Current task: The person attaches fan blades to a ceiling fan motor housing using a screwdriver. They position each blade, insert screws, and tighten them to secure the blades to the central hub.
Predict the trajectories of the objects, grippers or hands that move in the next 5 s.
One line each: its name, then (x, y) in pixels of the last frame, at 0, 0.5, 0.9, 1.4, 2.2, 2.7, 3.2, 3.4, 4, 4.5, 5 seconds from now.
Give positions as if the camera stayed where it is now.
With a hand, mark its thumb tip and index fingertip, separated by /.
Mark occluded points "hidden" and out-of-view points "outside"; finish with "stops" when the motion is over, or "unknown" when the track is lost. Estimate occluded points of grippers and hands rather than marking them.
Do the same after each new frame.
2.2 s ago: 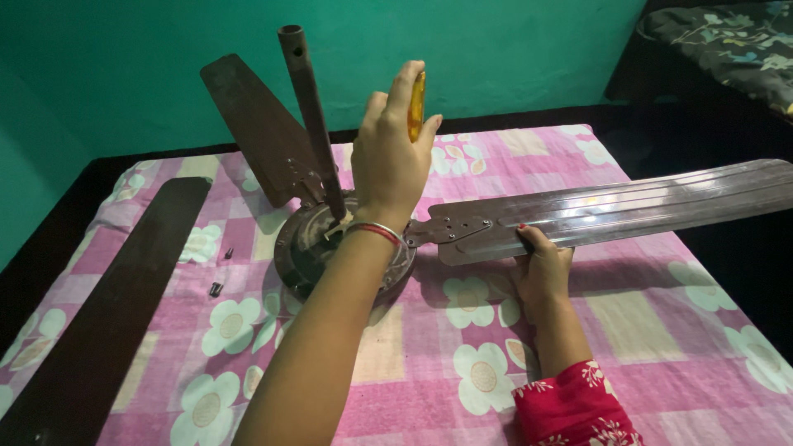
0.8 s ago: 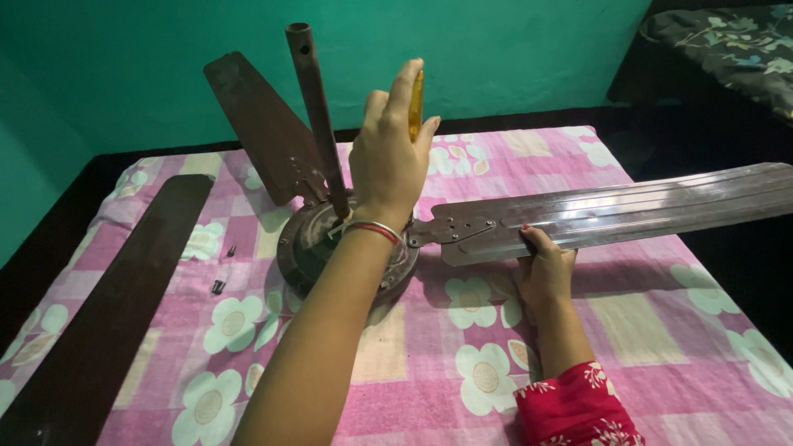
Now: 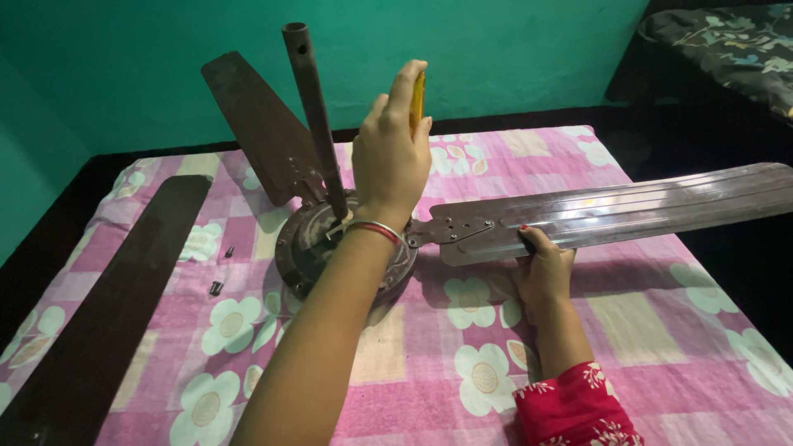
yellow-handled screwdriver: (416, 118) (419, 112) (427, 115) (426, 117) (423, 117) (407, 118) (412, 115) (413, 114) (415, 116) (484, 226) (430, 325)
left hand: (428, 120)/(418, 62) (428, 119)/(420, 56) (438, 121)/(434, 61) (440, 122)/(427, 70) (436, 124)/(423, 65) (426, 126)/(407, 62) (425, 126)/(415, 57) (422, 126)/(413, 56) (432, 127)/(418, 58) (475, 255)/(475, 218) (423, 279)/(408, 242)
right hand: (527, 227)/(540, 220) (525, 226)/(535, 220) (526, 226)/(538, 220) (525, 225)/(538, 219) (526, 226)/(532, 222) (533, 227)/(528, 228) (494, 257)/(495, 232) (502, 239)/(503, 234) (500, 235)/(504, 228) (495, 255)/(489, 238) (494, 264)/(487, 234)

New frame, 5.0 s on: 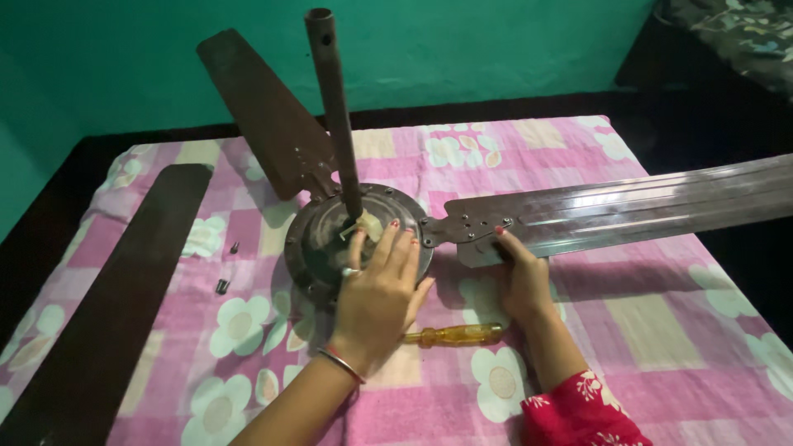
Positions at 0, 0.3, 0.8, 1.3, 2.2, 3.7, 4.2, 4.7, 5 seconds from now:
yellow-handled screwdriver: (446, 336) (446, 336) (446, 336) (446, 336) (446, 336) (444, 324) (392, 258) (366, 159) (412, 139)
small dark screw: (235, 248) (235, 248) (235, 248) (235, 248) hidden (428, 237) (428, 244) (419, 245) hidden
left hand: (434, 283)/(419, 245) (432, 281)/(420, 244) (430, 283)/(421, 258) (220, 251)/(206, 231) (222, 273)/(215, 248) (407, 352)/(429, 315) (381, 281)/(375, 250) (378, 182)/(355, 136) (424, 161)/(403, 113)
right hand: (503, 262)/(497, 232) (498, 261)/(493, 241) (509, 243)/(597, 249) (306, 266)/(279, 218) (266, 257)/(254, 257) (436, 240)/(430, 229) (435, 250)/(426, 234) (423, 247)/(421, 233) (423, 249)/(421, 233)

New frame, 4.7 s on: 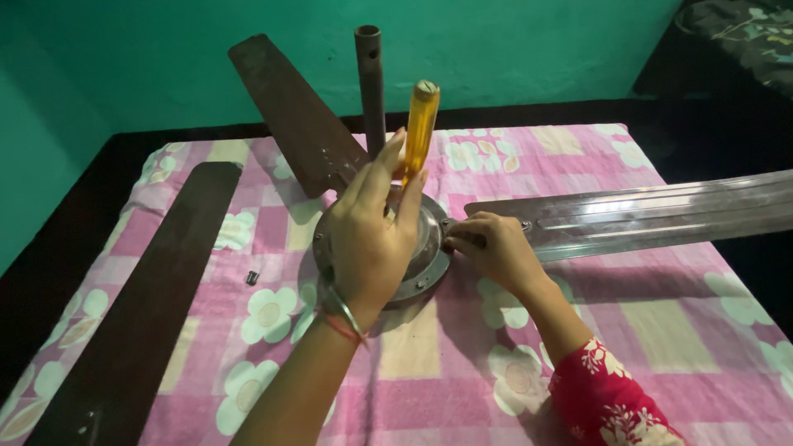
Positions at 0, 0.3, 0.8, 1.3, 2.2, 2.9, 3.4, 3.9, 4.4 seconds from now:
yellow-handled screwdriver: (416, 151) (457, 134) (465, 140) (468, 143) (468, 133) (472, 131) (466, 136) (470, 135) (480, 134)
left hand: (419, 175)/(400, 131) (462, 157)/(444, 111) (465, 163)/(453, 119) (466, 169)/(456, 110) (481, 140)/(473, 67) (484, 137)/(480, 62) (478, 146)/(469, 79) (478, 141)/(475, 73) (490, 145)/(488, 73)

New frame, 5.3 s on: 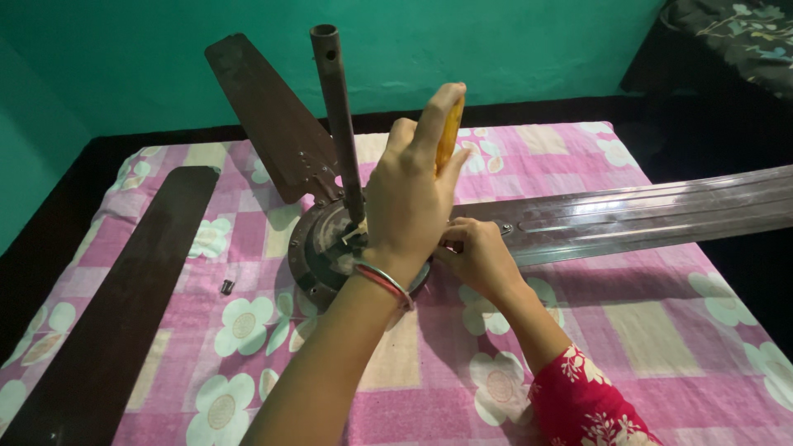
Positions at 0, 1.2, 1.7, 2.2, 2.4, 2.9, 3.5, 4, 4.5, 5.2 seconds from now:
glossy brown fan blade: (626, 219) (643, 217) stops
right hand: (433, 248)/(432, 236) (513, 231)/(516, 222) (493, 239)/(487, 232) (495, 237)/(490, 233) (493, 238)/(488, 234) stops

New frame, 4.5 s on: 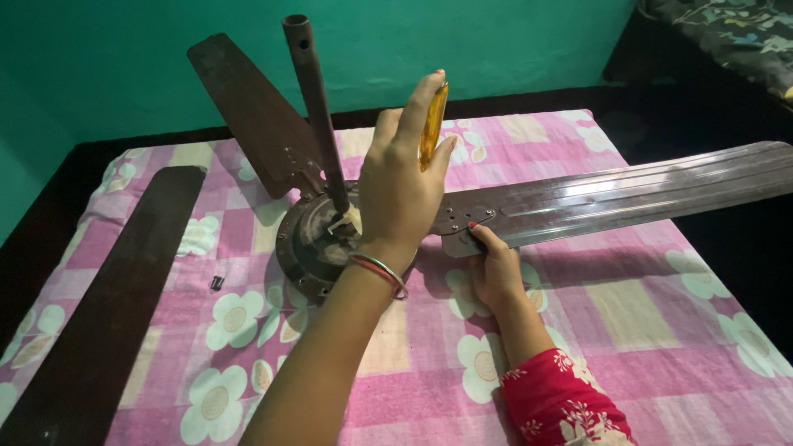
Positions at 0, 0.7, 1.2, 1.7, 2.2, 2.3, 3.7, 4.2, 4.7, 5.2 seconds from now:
yellow-handled screwdriver: (430, 138) (428, 133) (426, 136) (428, 135) (418, 134) (422, 128) (419, 133) stops
left hand: (454, 140)/(435, 75) (441, 137)/(429, 70) (446, 142)/(431, 76) (443, 140)/(428, 75) (437, 130)/(416, 71) (439, 132)/(422, 68) (438, 133)/(422, 75) (437, 129)/(429, 67) (433, 136)/(412, 76) (427, 131)/(416, 71)

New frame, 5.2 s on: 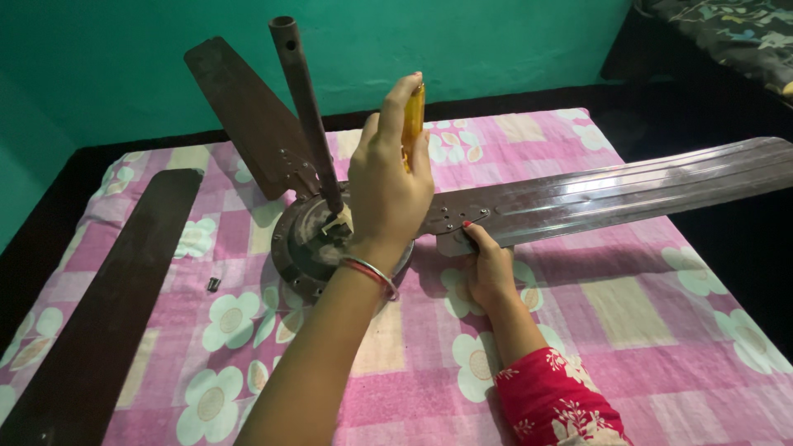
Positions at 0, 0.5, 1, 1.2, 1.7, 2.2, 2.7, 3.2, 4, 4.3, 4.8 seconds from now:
yellow-handled screwdriver: (413, 133) (416, 132) (417, 132) (418, 130) (417, 130) (419, 133) (422, 131) (418, 130) (428, 127) (423, 131) (425, 134)
left hand: (423, 131)/(411, 71) (427, 126)/(418, 70) (432, 138)/(416, 76) (430, 135)/(417, 68) (429, 134)/(418, 65) (442, 139)/(414, 75) (434, 137)/(421, 74) (434, 133)/(420, 68) (438, 138)/(432, 73) (440, 135)/(418, 68) (444, 141)/(426, 76)

